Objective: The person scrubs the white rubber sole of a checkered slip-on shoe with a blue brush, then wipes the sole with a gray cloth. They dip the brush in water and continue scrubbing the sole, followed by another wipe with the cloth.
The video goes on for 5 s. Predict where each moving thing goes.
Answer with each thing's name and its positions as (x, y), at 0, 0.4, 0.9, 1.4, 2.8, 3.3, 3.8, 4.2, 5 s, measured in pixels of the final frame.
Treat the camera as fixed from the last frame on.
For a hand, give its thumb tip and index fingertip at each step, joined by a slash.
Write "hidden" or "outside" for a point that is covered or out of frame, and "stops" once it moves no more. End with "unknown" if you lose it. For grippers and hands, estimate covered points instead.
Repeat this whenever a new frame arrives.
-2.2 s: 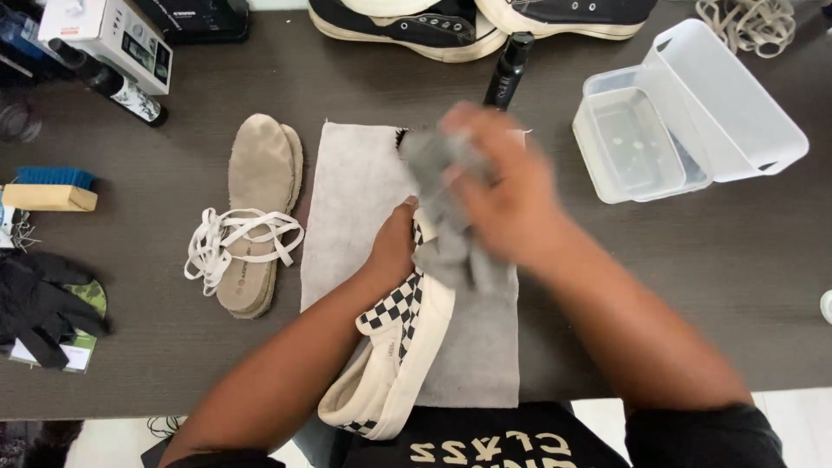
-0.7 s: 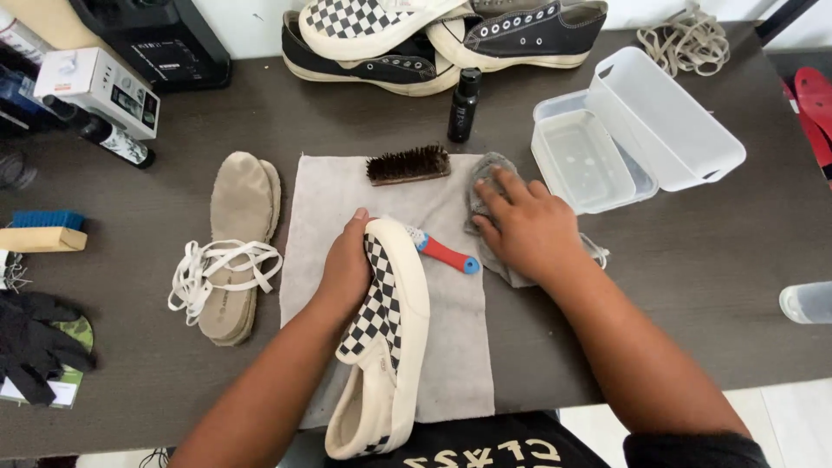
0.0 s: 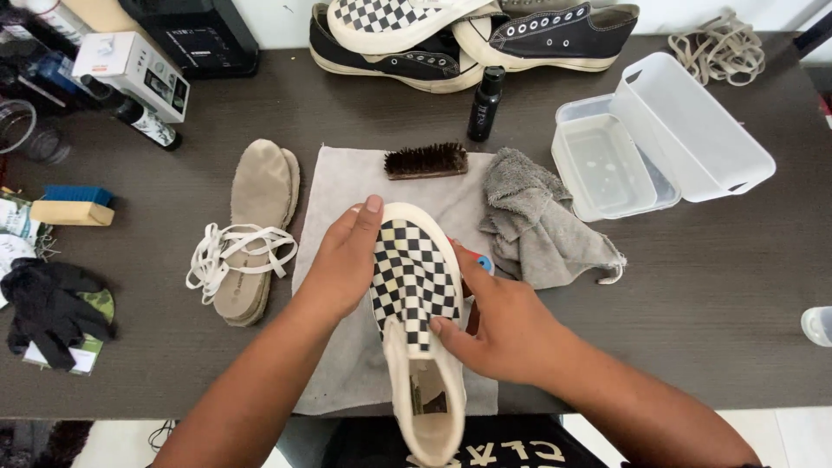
checkered slip-on shoe: (419, 325) (429, 335) (424, 345) (381, 349) (382, 318) (384, 318) (394, 312) (399, 302) (401, 301)
blue brush with red handle: (481, 264) (481, 264) (481, 264) (481, 264) (567, 131) (633, 125) (662, 115) (659, 118) (676, 105)
left hand: (375, 196)/(400, 229) (406, 215)/(404, 234) (397, 269)/(467, 222) (386, 293)/(421, 223) (389, 227)/(430, 241) (394, 234)/(430, 246) (394, 231)/(429, 246) (403, 232)/(433, 245) (405, 229)/(435, 244)
right hand: (437, 327)/(446, 239) (448, 373)/(450, 238) (460, 305)/(438, 292) (461, 253)/(456, 239) (569, 190)/(588, 184) (641, 156)/(655, 151) (638, 160)/(648, 163) (621, 163)/(633, 171) (639, 157)/(653, 162)

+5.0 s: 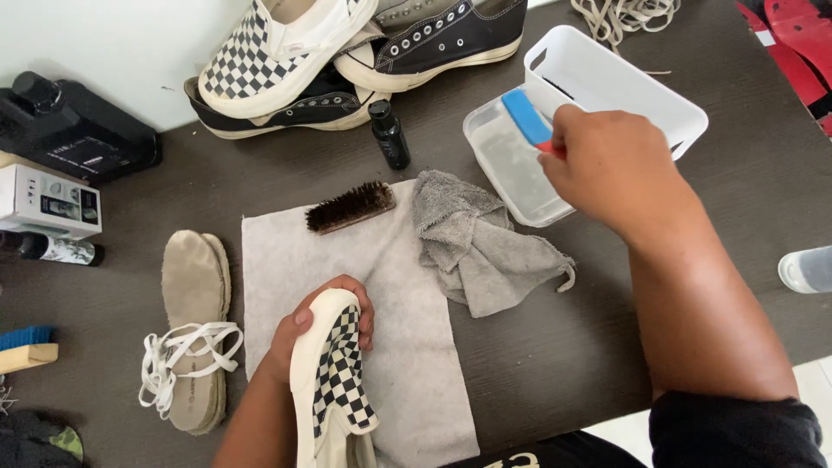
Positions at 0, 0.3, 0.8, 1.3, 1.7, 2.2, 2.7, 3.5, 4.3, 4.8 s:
checkered slip-on shoe: (331, 390) (332, 389) (328, 386) (327, 382) (329, 375) (330, 374) (330, 375) (332, 372) (332, 365) (332, 360)
blue brush with red handle: (537, 131) (554, 114) (559, 113) (582, 152) (563, 156) (562, 158) (554, 152) (570, 157) stops
right hand: (554, 154)/(572, 155) (568, 139)/(585, 133) (568, 146)/(579, 135) (586, 175)/(598, 170) (566, 177)/(578, 166) (567, 179)/(608, 142) (573, 181)/(587, 167) (570, 182)/(599, 137) (568, 181)/(583, 147) (564, 185)/(592, 141)

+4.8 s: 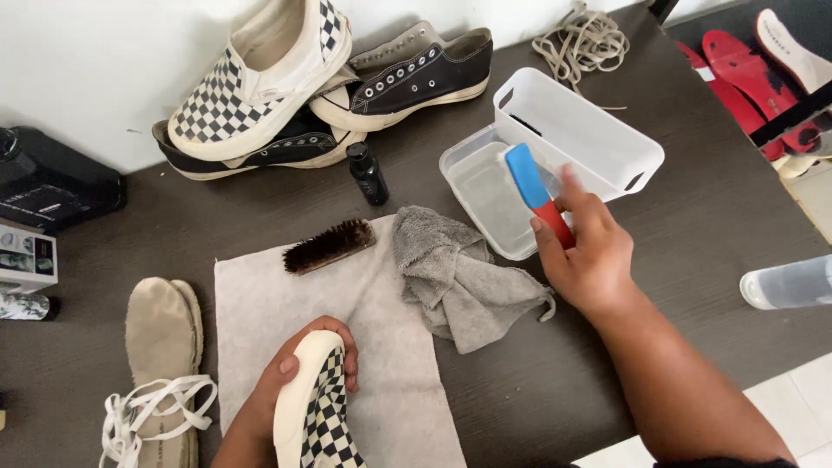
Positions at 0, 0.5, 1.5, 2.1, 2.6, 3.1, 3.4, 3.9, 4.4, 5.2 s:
checkered slip-on shoe: (316, 416) (314, 420) (316, 424) (312, 433) stops
right hand: (538, 221)/(561, 180) (541, 220)/(556, 184) (541, 220)/(546, 190) (544, 218)/(543, 211) (546, 219)/(566, 191) (547, 218)/(565, 179) (547, 217)/(558, 183) (547, 218)/(579, 172) (548, 220)/(568, 193) (551, 219)/(562, 183)

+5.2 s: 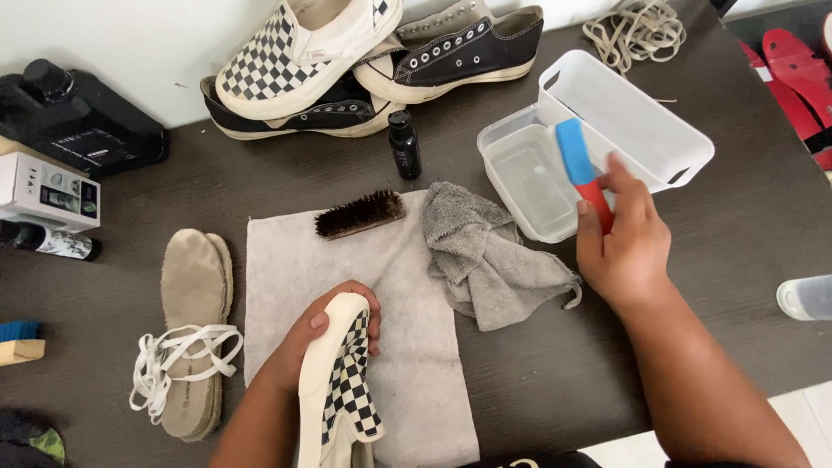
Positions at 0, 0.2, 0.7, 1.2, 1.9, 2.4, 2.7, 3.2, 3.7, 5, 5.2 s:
checkered slip-on shoe: (338, 389) (337, 389) (337, 390) (334, 396) (332, 426) (335, 435) (331, 431) (344, 422) (337, 420) stops
blue brush with red handle: (582, 175) (591, 175) (571, 169) (615, 157) (340, 297) (334, 350) (335, 357) (344, 322) (355, 336) (359, 341) (361, 326)
left hand: (328, 317)/(376, 312) (327, 317)/(375, 313) (327, 317)/(375, 313) (324, 316)/(376, 314) (345, 296)/(380, 317) (357, 300)/(385, 306) (366, 294)/(394, 294) (360, 296)/(386, 294) (358, 303)/(383, 288) (361, 309)/(390, 300) (362, 311)/(388, 309)
right hand: (587, 204)/(603, 168) (590, 204)/(604, 167) (596, 201)/(592, 169) (624, 199)/(643, 158) (333, 275)/(348, 276) (311, 310)/(334, 300) (323, 304)/(336, 301) (326, 292)/(343, 290) (334, 278)/(354, 286) (340, 286)/(353, 293) (335, 291)/(351, 298)

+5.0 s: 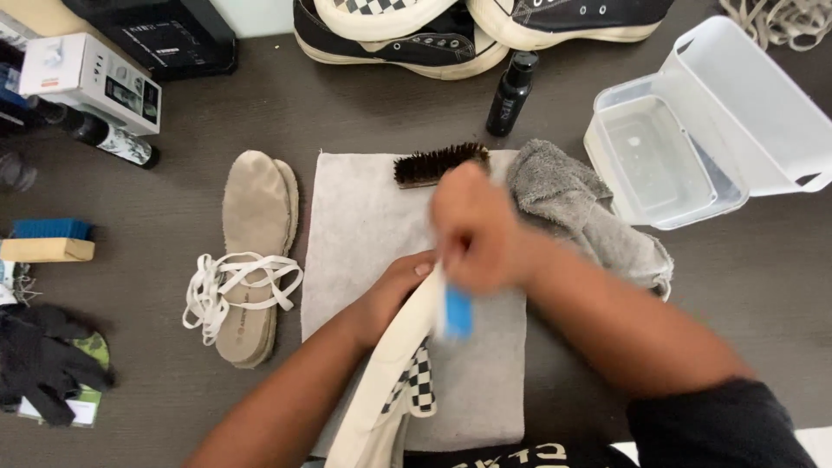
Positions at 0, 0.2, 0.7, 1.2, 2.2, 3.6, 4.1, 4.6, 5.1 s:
blue brush with red handle: (456, 302) (456, 286) (430, 300) (437, 265) (443, 259) (433, 313) (445, 271) (452, 272) (455, 330)
left hand: (431, 268)/(461, 264) (428, 270)/(453, 273) (444, 281)/(454, 290) (441, 293)/(437, 304) (424, 289)/(446, 294) (404, 287)/(432, 300) (414, 288)/(440, 305) (404, 296)/(440, 303) (406, 291)/(437, 294)
right hand: (442, 239)/(454, 249) (433, 244)/(449, 255) (420, 247)/(432, 247) (431, 233)/(443, 238) (437, 224)/(446, 230) (425, 252)/(435, 255) (436, 232)/(450, 240) (444, 236)/(451, 244) (454, 270)/(459, 270)

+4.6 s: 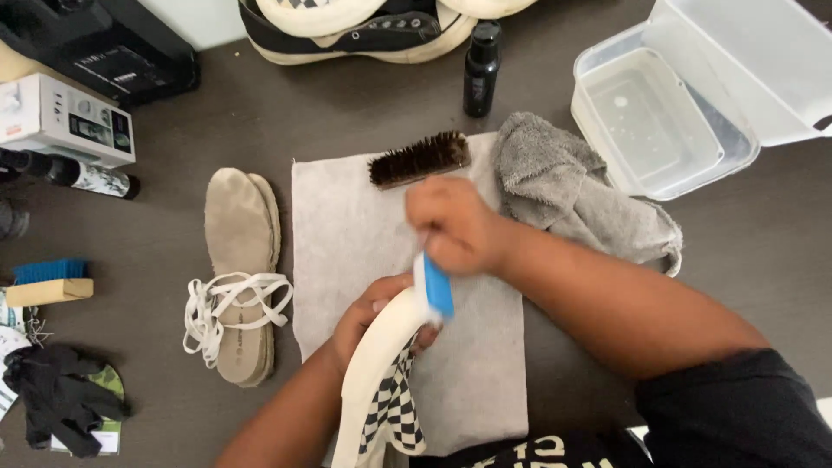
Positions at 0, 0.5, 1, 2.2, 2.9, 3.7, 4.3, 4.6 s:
blue brush with red handle: (433, 278) (427, 350) (415, 335) (432, 313) (410, 361) (432, 298) (435, 288) (440, 290)
left hand: (391, 305)/(430, 307) (395, 297)/(428, 297) (406, 291)/(428, 292) (405, 300)/(430, 284) (403, 307)/(428, 300) (403, 301)/(432, 279) (404, 303)/(438, 289) (406, 305)/(442, 295)
right hand: (419, 242)/(429, 248) (417, 288)/(430, 283) (414, 276)/(432, 280) (426, 253)/(434, 255) (404, 303)/(412, 296) (420, 254)/(435, 257) (422, 246)/(439, 250) (429, 249)/(445, 251)

